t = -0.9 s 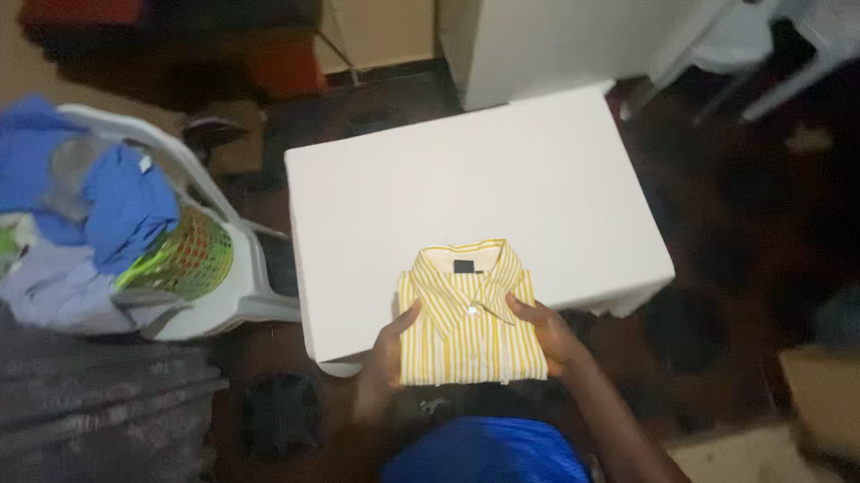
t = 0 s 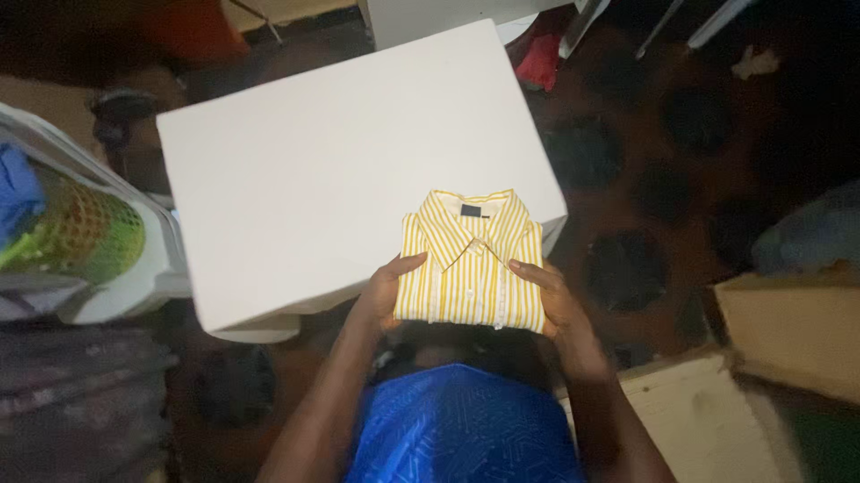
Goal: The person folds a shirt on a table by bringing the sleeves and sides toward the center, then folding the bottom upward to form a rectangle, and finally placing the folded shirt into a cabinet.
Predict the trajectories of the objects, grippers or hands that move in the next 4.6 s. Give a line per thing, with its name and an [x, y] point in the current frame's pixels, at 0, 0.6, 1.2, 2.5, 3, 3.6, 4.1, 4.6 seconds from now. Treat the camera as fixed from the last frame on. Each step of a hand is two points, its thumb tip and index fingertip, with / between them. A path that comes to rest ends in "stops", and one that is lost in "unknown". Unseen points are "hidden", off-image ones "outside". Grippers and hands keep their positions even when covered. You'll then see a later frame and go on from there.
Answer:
folded yellow and white striped shirt: [472, 268] [582, 226] [592, 210] [631, 20] outside outside outside outside
left hand: [423, 256]/[445, 248] [524, 200]/[549, 206] [533, 165]/[562, 172] outside outside outside outside outside
right hand: [514, 265]/[499, 254] [635, 221]/[611, 214] [641, 203]/[620, 206] outside/[641, 7] outside outside outside outside

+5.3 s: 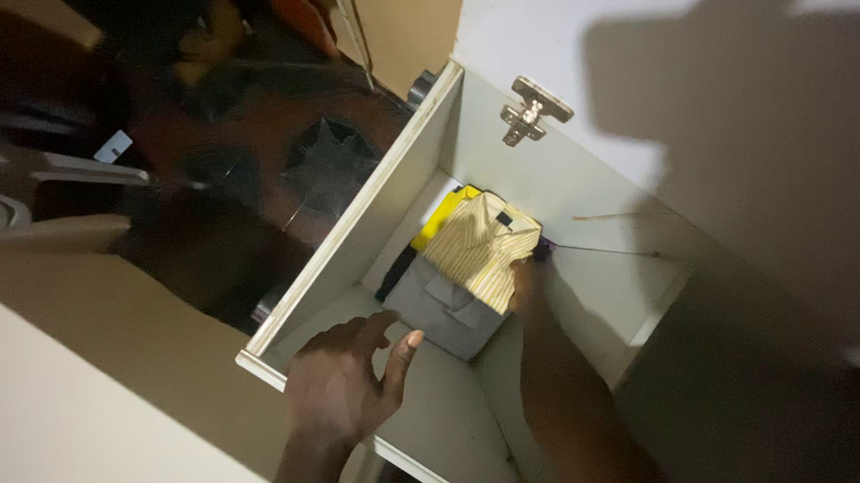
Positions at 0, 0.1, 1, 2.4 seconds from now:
folded yellow and white striped shirt: [484, 248] [486, 251] [485, 234] [354, 417]
left hand: [415, 335]/[393, 318] [414, 337]/[393, 319] [405, 335]/[378, 317] [271, 429]/[293, 414]
right hand: [544, 254]/[541, 259] [545, 252]/[552, 261] [441, 263]/[461, 227] outside

